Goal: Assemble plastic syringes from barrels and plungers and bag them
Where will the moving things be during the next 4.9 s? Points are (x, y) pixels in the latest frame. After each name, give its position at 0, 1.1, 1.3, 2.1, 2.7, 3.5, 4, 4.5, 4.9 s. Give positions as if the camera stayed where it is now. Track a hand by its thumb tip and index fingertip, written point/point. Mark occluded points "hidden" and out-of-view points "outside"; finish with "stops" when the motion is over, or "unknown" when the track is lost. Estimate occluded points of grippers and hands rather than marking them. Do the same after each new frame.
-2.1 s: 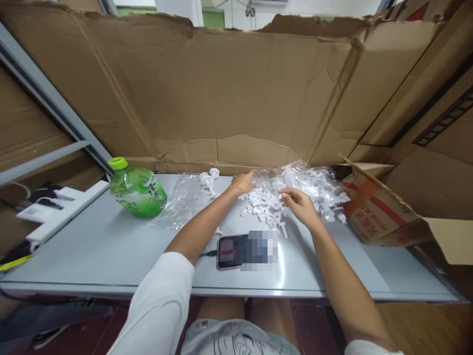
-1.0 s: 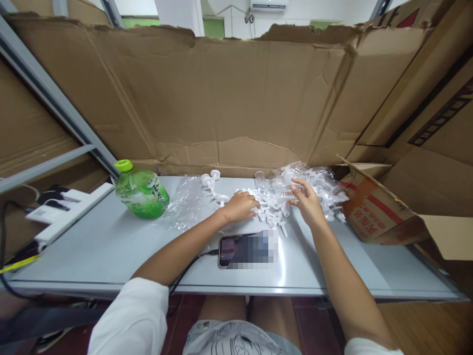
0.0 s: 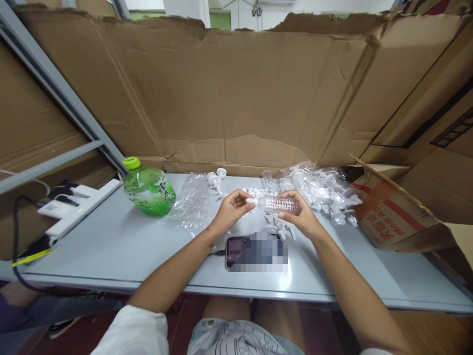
clear ribbed syringe barrel: (279, 204) (278, 207) (279, 210) (277, 206) (276, 211) (266, 212) (276, 208) stops
left hand: (256, 204)/(250, 201) (255, 214)/(259, 209) (255, 215)/(260, 209) (258, 209)/(257, 201) (257, 211)/(254, 208) (253, 203)/(248, 214) (256, 210)/(256, 200) (256, 213)/(257, 209) (256, 212)/(254, 205)
right hand: (279, 213)/(283, 199) (285, 204)/(283, 207) (284, 201)/(283, 210) (275, 215)/(280, 202) (277, 220)/(278, 210) (278, 220)/(270, 219) (278, 220)/(279, 203) (283, 209)/(279, 206) (280, 213)/(278, 203)

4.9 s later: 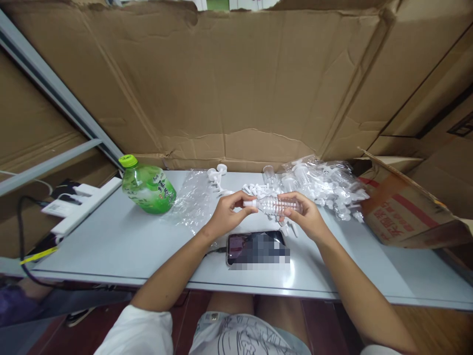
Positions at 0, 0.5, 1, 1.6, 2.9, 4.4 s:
clear ribbed syringe barrel: (279, 206) (277, 208) (277, 206) (276, 211) (270, 210) (271, 209)
right hand: (282, 210)/(280, 200) (280, 218)/(278, 205) (280, 209)/(279, 200) (281, 201)/(271, 206) (267, 224)/(267, 201) (271, 211)/(272, 208)

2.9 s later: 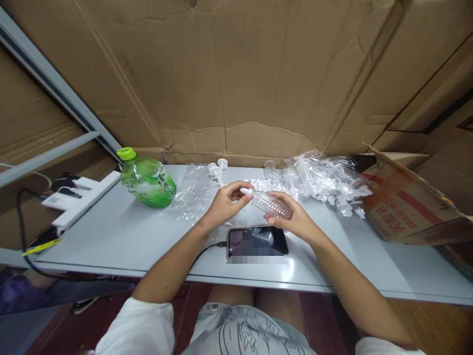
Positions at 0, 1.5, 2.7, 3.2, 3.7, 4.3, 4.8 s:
clear ribbed syringe barrel: (271, 205) (273, 204) (280, 206) stops
small white nozzle tip: (247, 191) (248, 197) (253, 199) (255, 201) (253, 199) (255, 201) (256, 202)
left hand: (253, 196)/(253, 190) (253, 201)/(253, 196) (259, 204)/(257, 195) (259, 207)/(259, 198) (258, 200)/(257, 190) (261, 202)/(257, 202) (261, 200)/(258, 201)
right hand: (268, 219)/(269, 196) (273, 206)/(274, 203) (278, 215)/(278, 197) (281, 218)/(279, 197) (283, 204)/(280, 201) (278, 211)/(279, 199) (279, 209)/(281, 200)

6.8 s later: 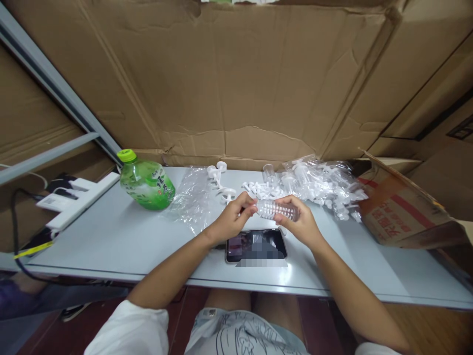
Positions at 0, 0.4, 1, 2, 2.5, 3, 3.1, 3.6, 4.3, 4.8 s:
clear ribbed syringe barrel: (277, 210) (274, 214) (282, 201) (295, 181) (289, 183) (289, 184) (288, 184) (280, 196) (274, 206) (276, 202)
white plunger with screw cap: (229, 195) (229, 195) hidden (226, 206) (234, 177) (239, 197) (238, 198) (252, 197) (250, 204) (252, 199)
left hand: (257, 206)/(252, 209) (259, 221)/(261, 223) (247, 208)/(248, 202) (240, 198)/(229, 191) (239, 180)/(234, 175) (238, 209)/(238, 192) (238, 209)/(233, 186) (241, 213)/(247, 201) (254, 215)/(256, 198) (260, 208)/(259, 191)
right hand: (273, 216)/(278, 207) (283, 204)/(275, 216) (276, 207)/(280, 195) (295, 192)/(298, 184) (291, 195)/(295, 185) (290, 194)/(293, 186) (290, 195)/(293, 186) (282, 205)/(282, 186) (277, 215)/(274, 196) (277, 214)/(279, 197)

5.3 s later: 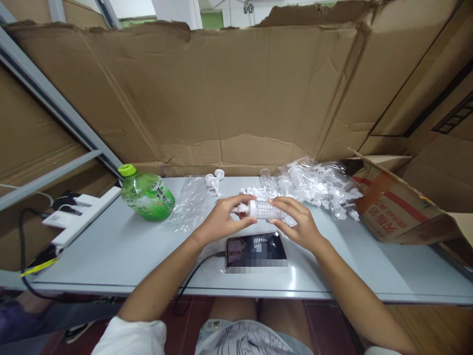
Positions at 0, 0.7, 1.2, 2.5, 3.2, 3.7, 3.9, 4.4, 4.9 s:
clear ribbed syringe barrel: (270, 210) (271, 210) (265, 212) (267, 215) (273, 212) (284, 204) (294, 199) (279, 213) (275, 214)
white plunger with screw cap: (248, 208) (248, 207) (245, 208) (251, 210) (256, 201) (278, 182) (295, 175) (287, 191) (284, 189)
clear plastic bag: (193, 206) (193, 206) (193, 206) (193, 206) (193, 206) (193, 206) (199, 222) (204, 220) (206, 223)
left hand: (257, 220)/(257, 200) (260, 220)/(258, 201) (254, 204)/(257, 210) (245, 210)/(255, 204) (247, 198)/(253, 184) (227, 188)/(227, 176) (213, 198)/(212, 191) (226, 267)/(228, 255) (235, 255)/(238, 242)
right hand: (273, 220)/(269, 203) (271, 220)/(267, 204) (269, 223)/(266, 204) (266, 222)/(261, 205) (268, 223)/(264, 201) (286, 206)/(283, 195) (297, 200)/(293, 192) (286, 206)/(287, 190) (280, 213)/(294, 179)

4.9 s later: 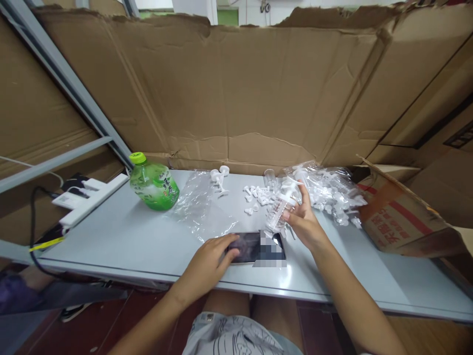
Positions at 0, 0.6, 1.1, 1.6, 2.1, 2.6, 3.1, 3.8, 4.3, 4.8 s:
clear ribbed syringe barrel: (279, 213) (267, 213) (255, 218) (270, 204) (273, 205) (245, 210) (234, 205) (226, 203) (215, 206) (212, 203)
white plunger with screw cap: (290, 189) (288, 200) (279, 214) (299, 205) (308, 213) (270, 216) (262, 218) (262, 213) (245, 206) (242, 205)
small white nozzle tip: (269, 233) (251, 225) hidden hidden hidden hidden hidden hidden hidden hidden
clear plastic bag: (211, 216) (218, 213) (229, 206) (249, 206) (253, 198) (234, 201) (216, 191) (211, 197) (209, 199) (206, 197)
left hand: (236, 250)/(240, 238) (235, 228)/(237, 228) (236, 216)/(244, 211) (260, 203)/(267, 193) (235, 193)/(259, 198) (237, 198)/(240, 186) (243, 208)/(243, 195) (251, 213)/(251, 203) (241, 204)/(242, 201) (234, 200)/(236, 196)
right hand: (284, 212)/(301, 180) (281, 213)/(292, 196) (266, 227)/(279, 212) (281, 216)/(300, 203) (286, 221)/(308, 212) (299, 209)/(281, 197) (277, 219)/(267, 212) (282, 219)/(273, 213) (270, 225)/(266, 228) (268, 235)/(266, 224)

